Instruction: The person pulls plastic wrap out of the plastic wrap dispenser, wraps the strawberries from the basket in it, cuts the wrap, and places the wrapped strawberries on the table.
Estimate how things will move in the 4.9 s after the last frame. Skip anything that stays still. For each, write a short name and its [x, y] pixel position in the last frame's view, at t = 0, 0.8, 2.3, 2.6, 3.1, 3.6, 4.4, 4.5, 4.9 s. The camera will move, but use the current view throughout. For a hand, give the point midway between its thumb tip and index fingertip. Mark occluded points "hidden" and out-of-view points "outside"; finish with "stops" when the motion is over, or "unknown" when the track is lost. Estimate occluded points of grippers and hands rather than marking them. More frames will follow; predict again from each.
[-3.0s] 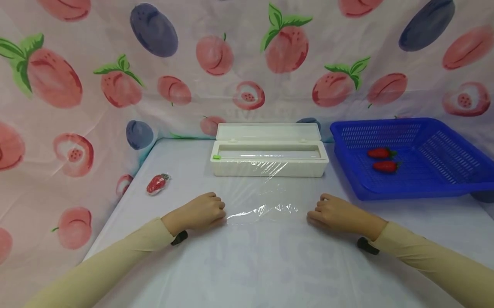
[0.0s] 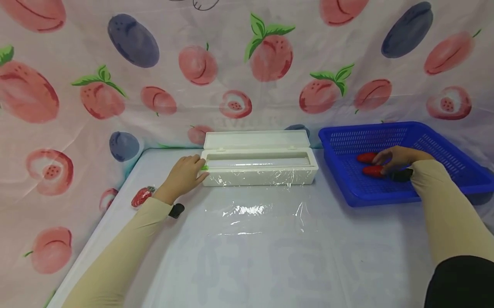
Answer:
red strawberry with green leaves: [374, 171] [372, 169] [356, 153] [359, 149] [361, 140] [343, 145] [277, 194] [273, 198] [266, 208]
right hand: [377, 170] [374, 171] [358, 154] [361, 150] [363, 141] [344, 146] [280, 194] [275, 199] [268, 209]

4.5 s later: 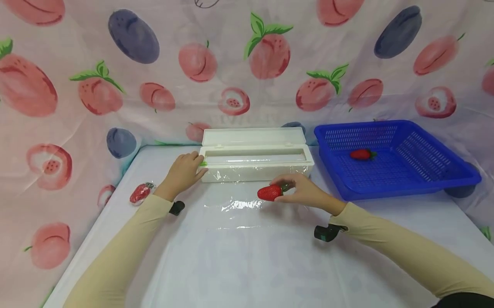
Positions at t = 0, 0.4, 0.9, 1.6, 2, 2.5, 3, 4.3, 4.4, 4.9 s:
red strawberry with green leaves: [271, 192] [264, 203] [261, 209] [259, 208] [259, 206] [260, 205] stops
clear plastic wrap sheet: [253, 205] [253, 205] [253, 205] [253, 205] [253, 205] [253, 205] [253, 205] [253, 205] [253, 205] [260, 194]
left hand: [207, 166] [206, 166] [205, 163] [251, 204] [253, 204] [254, 205] [255, 204] [244, 220] [243, 220] [244, 213]
right hand: [273, 193] [266, 204] [262, 210] [261, 208] [260, 206] [265, 204] [267, 203] [286, 218] stops

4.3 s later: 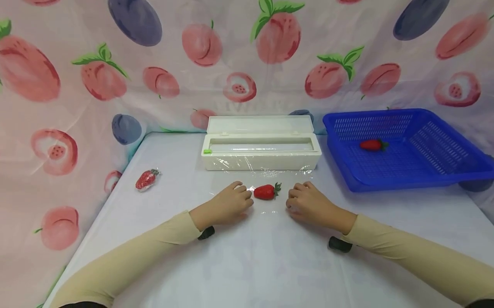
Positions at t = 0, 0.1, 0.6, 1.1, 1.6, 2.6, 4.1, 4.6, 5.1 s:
clear plastic wrap sheet: [265, 190] [265, 190] [264, 189] [263, 185] [259, 180] [263, 181] [263, 179] [259, 180] [252, 183]
left hand: [249, 210] [247, 210] [248, 203] [245, 190] [241, 182] [267, 189] [263, 184] [258, 184] [247, 178]
right hand: [291, 209] [291, 209] [291, 207] [291, 197] [285, 189] [285, 187] [283, 183] [271, 189] [267, 188]

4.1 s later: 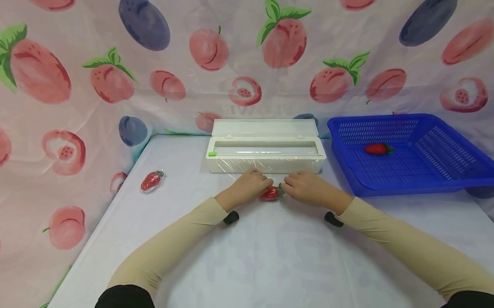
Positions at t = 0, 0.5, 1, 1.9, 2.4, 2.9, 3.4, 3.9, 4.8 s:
red strawberry with green leaves: [270, 193] [266, 193] [267, 193] [269, 189] [270, 189] [269, 187] [271, 185] stops
clear plastic wrap sheet: [272, 181] [269, 179] [261, 181] [268, 179] [270, 179] [268, 178] [270, 175] [271, 173] [268, 171]
left hand: [267, 187] [262, 186] [252, 180] [260, 186] [261, 185] [262, 187] [265, 184] [270, 183] [269, 181]
right hand: [288, 186] [275, 192] [272, 191] [283, 192] [293, 184] [277, 185] [276, 185] [276, 183] [274, 181]

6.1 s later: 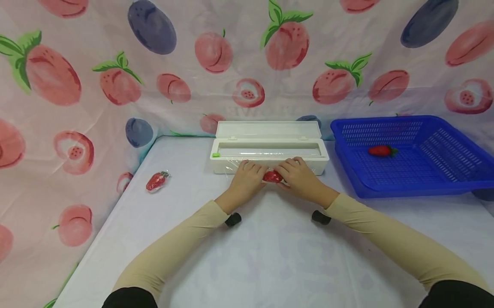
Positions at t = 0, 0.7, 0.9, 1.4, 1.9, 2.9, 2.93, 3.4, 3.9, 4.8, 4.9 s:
clear plastic wrap sheet: [272, 171] [271, 171] [272, 171] [271, 172] [271, 172] [272, 172] [272, 172] [271, 172] [270, 172] [259, 174] [259, 174]
left hand: [268, 176] [263, 173] [263, 174] [266, 178] [266, 176] [268, 171] [268, 171] [265, 172] [260, 175] [238, 162] [231, 158]
right hand: [277, 176] [276, 175] [277, 176] [276, 177] [275, 178] [277, 174] [277, 174] [280, 174] [281, 176] [274, 169] [269, 166]

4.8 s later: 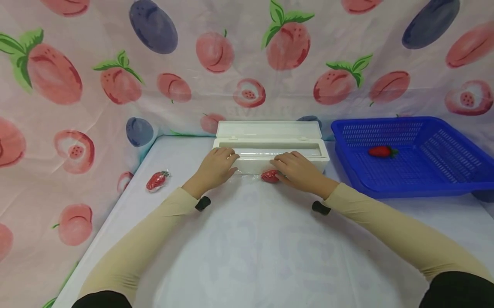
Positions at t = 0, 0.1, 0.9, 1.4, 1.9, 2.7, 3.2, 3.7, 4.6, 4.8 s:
left hand: [239, 162] [231, 158] [223, 158] stops
right hand: [275, 169] [269, 166] [221, 158] [220, 159] [223, 158] [227, 156] [239, 156] [256, 158] [290, 156] [293, 154]

